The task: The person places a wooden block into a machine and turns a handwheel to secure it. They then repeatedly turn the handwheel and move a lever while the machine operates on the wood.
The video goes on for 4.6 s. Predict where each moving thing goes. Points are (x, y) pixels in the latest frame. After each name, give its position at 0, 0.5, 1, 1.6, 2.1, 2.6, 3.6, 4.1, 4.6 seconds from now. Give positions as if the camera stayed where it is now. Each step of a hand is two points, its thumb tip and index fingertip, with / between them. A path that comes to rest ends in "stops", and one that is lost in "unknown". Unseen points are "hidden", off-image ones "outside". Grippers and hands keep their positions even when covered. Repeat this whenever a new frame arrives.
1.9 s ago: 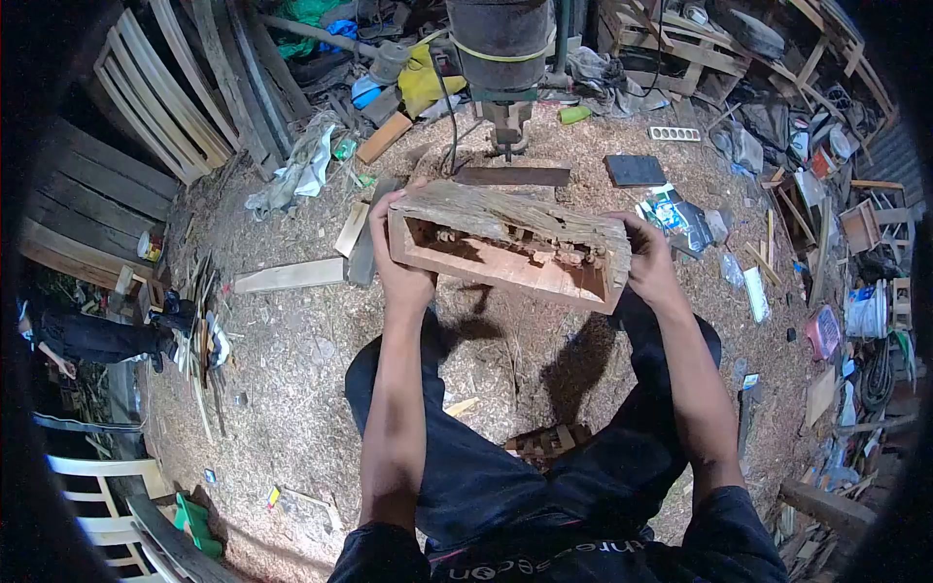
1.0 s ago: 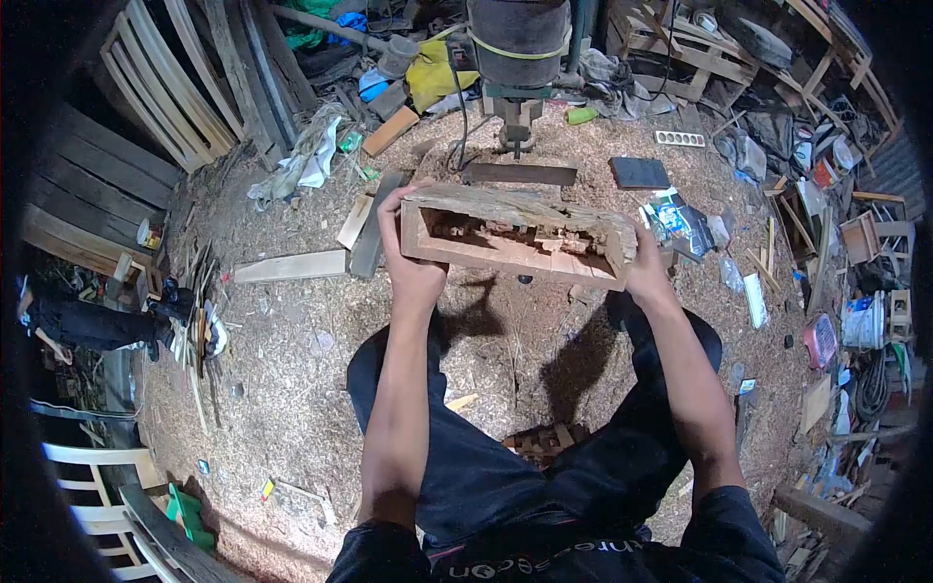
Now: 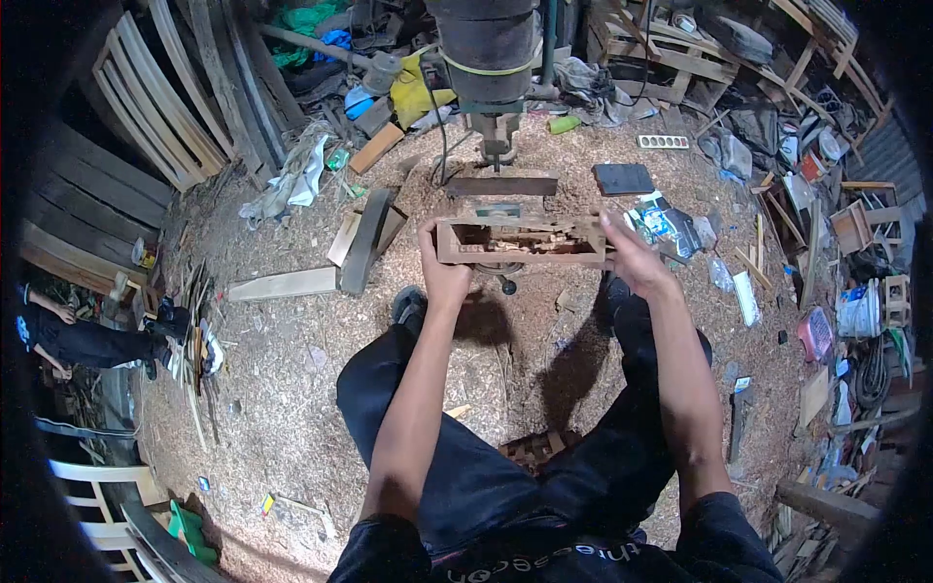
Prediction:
hollowed wooden block: (520, 240) (542, 207) (564, 187) (553, 194) (532, 191) stops
left hand: (476, 249)/(444, 223) (494, 222)/(486, 198) (525, 200)/(508, 175) (490, 208)/(486, 190) (502, 212)/(486, 187) (494, 217)/(482, 193) (496, 228)/(478, 209) stops
right hand: (605, 214)/(598, 213) (606, 181)/(604, 200) (621, 166)/(610, 179) (601, 186)/(597, 203) (582, 185)/(579, 203) (576, 174)/(570, 192) (542, 235)/(538, 247) (534, 241)/(531, 255) (557, 241)/(544, 240)

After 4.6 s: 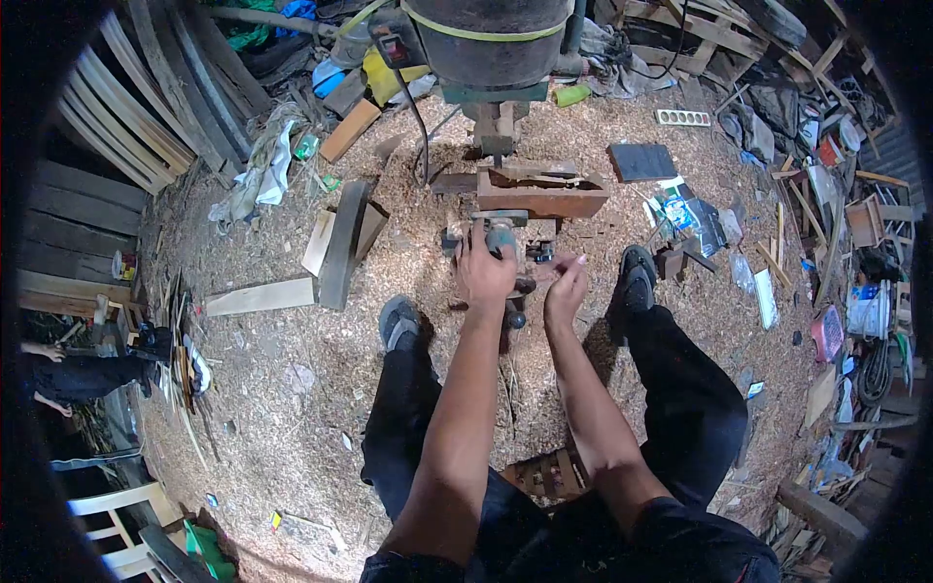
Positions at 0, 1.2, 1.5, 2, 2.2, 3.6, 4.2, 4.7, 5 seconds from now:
left hand: (503, 247)/(478, 221) (501, 246)/(480, 222) (503, 244)/(483, 222) (498, 246)/(485, 222) (499, 250)/(484, 230) (497, 244)/(484, 226) (486, 244)/(478, 222) (519, 243)/(497, 213) (516, 243)/(501, 219)
right hand: (576, 259)/(558, 253) (538, 257)/(550, 264) (535, 259)/(552, 258) (543, 254)/(541, 263) (533, 257)/(563, 260) (532, 255)/(558, 261) (537, 253)/(556, 253) (545, 246)/(550, 253) (534, 251)/(561, 261)

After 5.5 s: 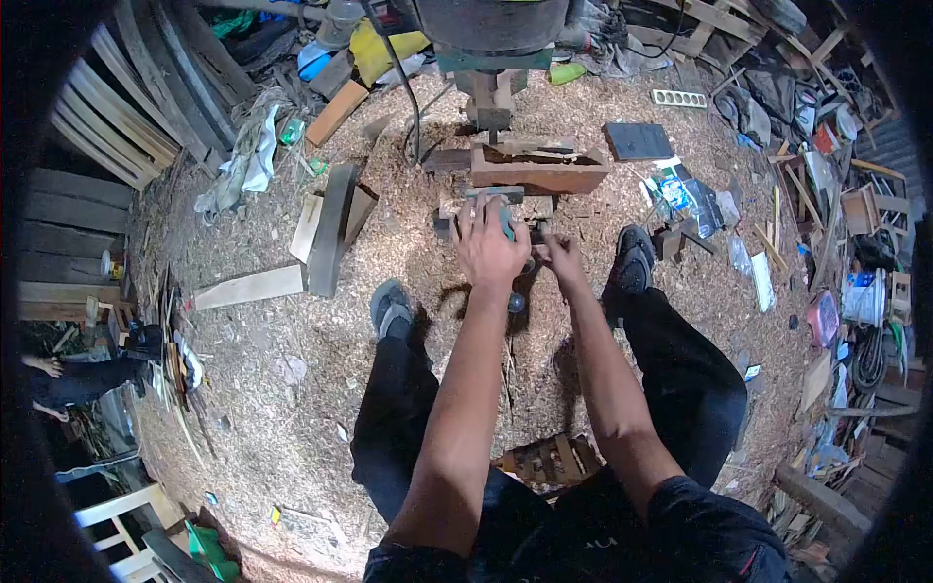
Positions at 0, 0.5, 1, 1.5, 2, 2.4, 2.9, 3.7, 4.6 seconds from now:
left hand: (515, 223)/(495, 196) (511, 221)/(496, 198) (445, 251)/(430, 239) (440, 256)/(411, 248) (438, 249)/(422, 247) (437, 242)/(426, 241) (443, 216)/(419, 210) (481, 221)/(485, 223) (495, 225)/(493, 241)
right hand: (541, 233)/(552, 238) (547, 231)/(535, 245) (550, 241)/(554, 238) (585, 250)/(562, 237) (558, 260)/(538, 215) (564, 256)/(553, 224) (568, 235)/(548, 221) (521, 236)/(527, 198) (533, 230)/(515, 259)

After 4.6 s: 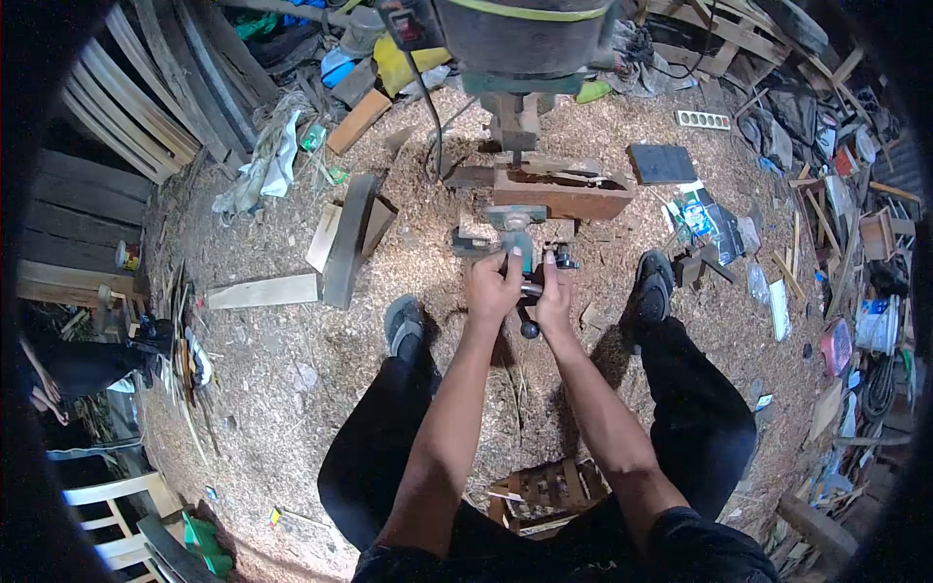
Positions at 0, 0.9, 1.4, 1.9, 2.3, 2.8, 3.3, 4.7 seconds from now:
left hand: (515, 251)/(513, 267) (518, 263)/(512, 276) (483, 266)/(493, 283) (494, 238)/(491, 247) stops
right hand: (554, 258)/(534, 286) (561, 258)/(531, 280) (528, 262)/(525, 269) (569, 260)/(559, 263) (559, 254)/(578, 253) (556, 259)/(563, 269) (545, 263)/(554, 270) (564, 256)/(560, 265)

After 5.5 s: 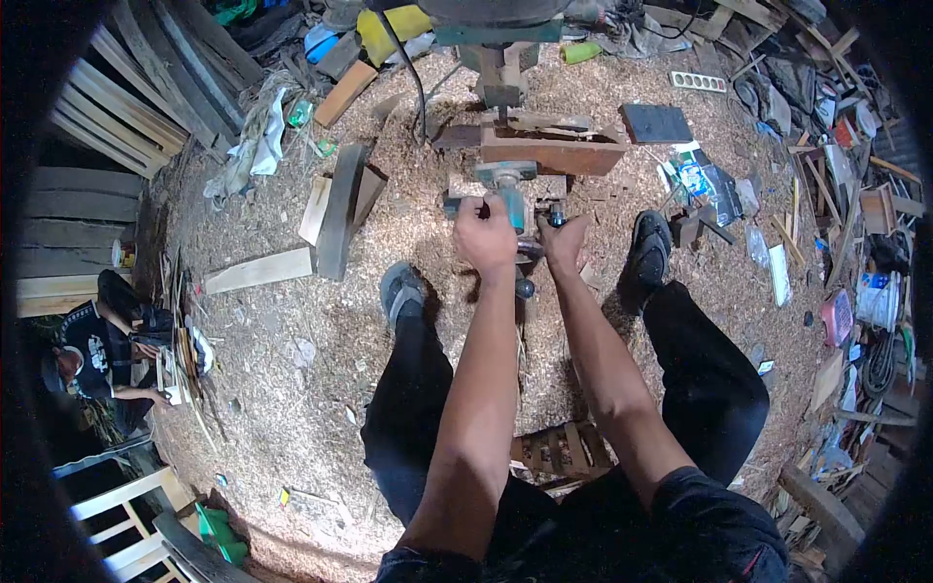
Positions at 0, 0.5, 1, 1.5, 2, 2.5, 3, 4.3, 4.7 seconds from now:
right hand: (539, 216)/(571, 215) (548, 220)/(568, 229) (545, 224)/(565, 226) (543, 220)/(564, 224) (547, 224)/(562, 227) (546, 220)/(561, 224) (559, 214)/(549, 226) (545, 223)/(570, 212) (546, 219)/(563, 223)

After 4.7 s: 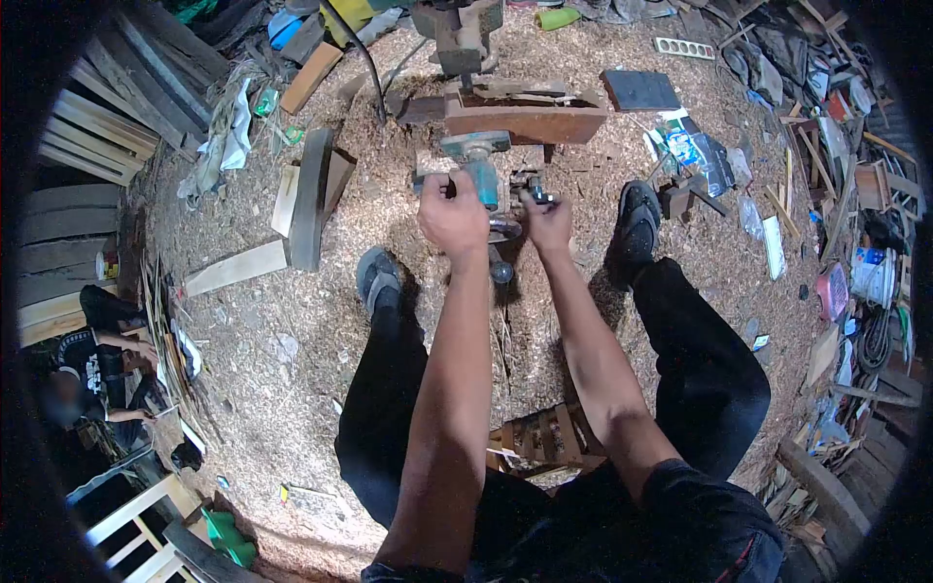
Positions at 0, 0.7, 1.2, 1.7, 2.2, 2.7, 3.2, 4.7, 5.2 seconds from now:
right hand: (524, 194)/(542, 198) (521, 197)/(552, 192) (524, 200)/(550, 189) (524, 201)/(551, 197) (520, 198)/(545, 194) (527, 196)/(543, 203) (524, 202)/(549, 193) (547, 187)/(529, 196) (544, 190)/(527, 207)

